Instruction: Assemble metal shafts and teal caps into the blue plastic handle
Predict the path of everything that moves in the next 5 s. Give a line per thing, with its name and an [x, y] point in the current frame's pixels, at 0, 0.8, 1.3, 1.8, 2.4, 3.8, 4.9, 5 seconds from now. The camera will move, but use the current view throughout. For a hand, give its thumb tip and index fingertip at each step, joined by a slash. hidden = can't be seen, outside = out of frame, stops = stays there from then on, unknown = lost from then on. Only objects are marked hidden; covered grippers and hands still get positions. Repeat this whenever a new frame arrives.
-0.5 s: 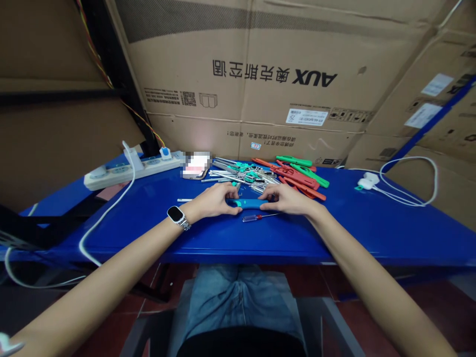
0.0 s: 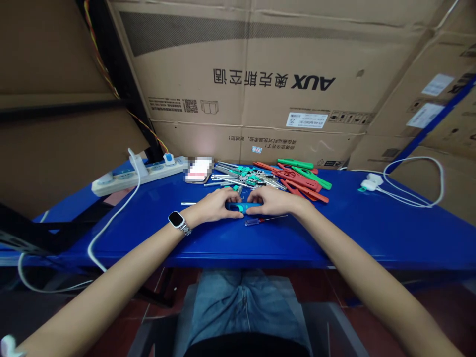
blue lighter handle with metal shaft: [242, 207] [247, 193] [230, 204] [209, 199] [214, 190] [200, 196] [205, 196] [205, 196]
teal cap: hidden hidden hidden hidden [237, 190] [257, 180] [249, 187] [248, 186]
left hand: [244, 215]/[240, 206] [231, 185]/[227, 181] [233, 174]/[234, 182] [227, 172]/[225, 179] [225, 188]/[223, 187] [228, 192]/[227, 192] [232, 195]/[232, 194] [233, 193]/[233, 191]
right hand: [249, 213]/[250, 210] [245, 195]/[250, 203] [226, 199]/[233, 205] [240, 185]/[238, 188] [234, 191]/[236, 188] [262, 177]/[266, 181] [251, 188]/[254, 190] [251, 184]/[253, 186]

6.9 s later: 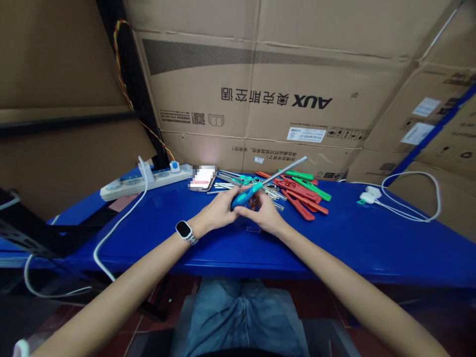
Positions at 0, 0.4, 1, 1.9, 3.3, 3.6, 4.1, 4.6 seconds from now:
blue lighter handle with metal shaft: [246, 194] [263, 181] [239, 214] [237, 217] [230, 219] stops
small screwdriver with clear and red handle: [260, 230] [260, 230] [258, 226] [254, 220] [264, 183] stops
teal cap: [257, 186] [269, 163] hidden hidden hidden hidden hidden hidden
left hand: [241, 209]/[250, 195] [227, 190]/[226, 195] [234, 209]/[234, 211] [236, 222]/[236, 216] [249, 205]/[244, 199] [249, 205]/[244, 203] [246, 204]/[243, 205] [244, 204]/[243, 205]
right hand: [234, 209]/[240, 191] [251, 185]/[256, 181] [235, 224]/[232, 212] [258, 225]/[258, 222] [264, 176]/[270, 178] [265, 175]/[271, 178] [264, 178]/[270, 178] [262, 181]/[268, 180]

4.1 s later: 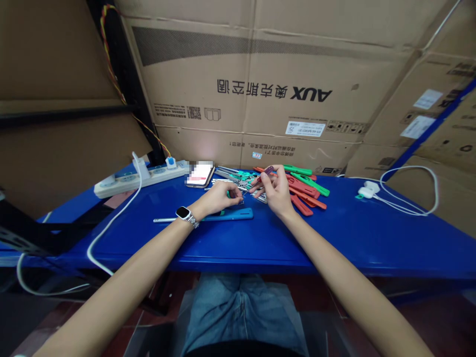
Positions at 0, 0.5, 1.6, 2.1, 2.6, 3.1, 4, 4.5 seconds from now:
left hand: [243, 200]/[240, 201] [242, 200]/[240, 201] [249, 218]/[245, 209] [249, 217]/[245, 210] [248, 218]/[245, 210] [253, 178]/[248, 178] [263, 174]/[258, 174] [262, 174]/[259, 169]
right hand: [261, 173]/[267, 174] [259, 176]/[266, 175] [255, 178]/[260, 180] [252, 181]/[257, 182] [248, 185]/[255, 185] stops

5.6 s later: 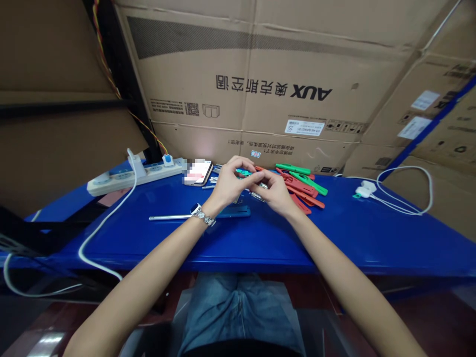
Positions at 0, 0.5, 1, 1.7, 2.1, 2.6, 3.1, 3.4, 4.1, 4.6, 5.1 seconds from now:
small screwdriver with clear and red handle: [260, 183] [261, 184] [261, 183] [261, 183] [254, 180] [253, 185] stops
left hand: [263, 174]/[256, 173] [263, 174]/[256, 175] [262, 174]/[256, 175] [261, 175]/[258, 178] [250, 176]/[248, 178] [249, 212]/[248, 209] stops
right hand: [245, 185]/[253, 186] [247, 185]/[255, 186] [246, 186]/[250, 185] [247, 187]/[252, 183] [247, 186]/[258, 187] [257, 176]/[246, 168] [251, 172]/[249, 176] [256, 172]/[252, 173] [253, 173]/[257, 178] [254, 172]/[249, 178] [252, 172]/[261, 176]

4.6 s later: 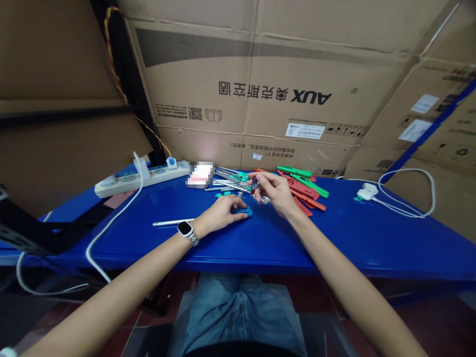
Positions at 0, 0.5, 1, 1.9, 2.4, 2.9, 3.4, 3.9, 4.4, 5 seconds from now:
blue lighter handle with metal shaft: [228, 214] [229, 215] [228, 215] [233, 213] [248, 199] [256, 185] [256, 166] [252, 166] [246, 165] [247, 167]
small screwdriver with clear and red handle: [253, 187] [254, 188] [251, 188] [254, 206] [261, 215] stops
teal cap: hidden hidden hidden hidden [231, 198] [243, 181] hidden hidden hidden hidden
left hand: [250, 216]/[248, 209] [251, 217]/[248, 211] [251, 217]/[249, 209] [230, 219]/[235, 208] [229, 199]/[231, 196] [238, 182]/[240, 176] [231, 181]/[234, 183] [243, 174]/[241, 175] [231, 173]/[238, 171] [233, 178]/[239, 177]
right hand: [256, 174]/[251, 181] [254, 175]/[263, 179] [251, 181]/[251, 183] [243, 215]/[245, 203] [260, 209]/[255, 196] [265, 191]/[260, 179] [258, 168]/[255, 159] [257, 168]/[256, 165] [255, 167]/[250, 166] [253, 177]/[256, 175]

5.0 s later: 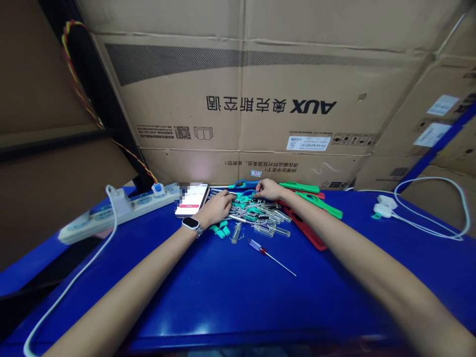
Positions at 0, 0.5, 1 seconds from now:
left hand: [230, 201]/[237, 199] [231, 200]/[235, 198] [243, 203]/[247, 191]
right hand: [253, 197]/[256, 195] [260, 181]/[259, 186] [250, 197]/[254, 208]

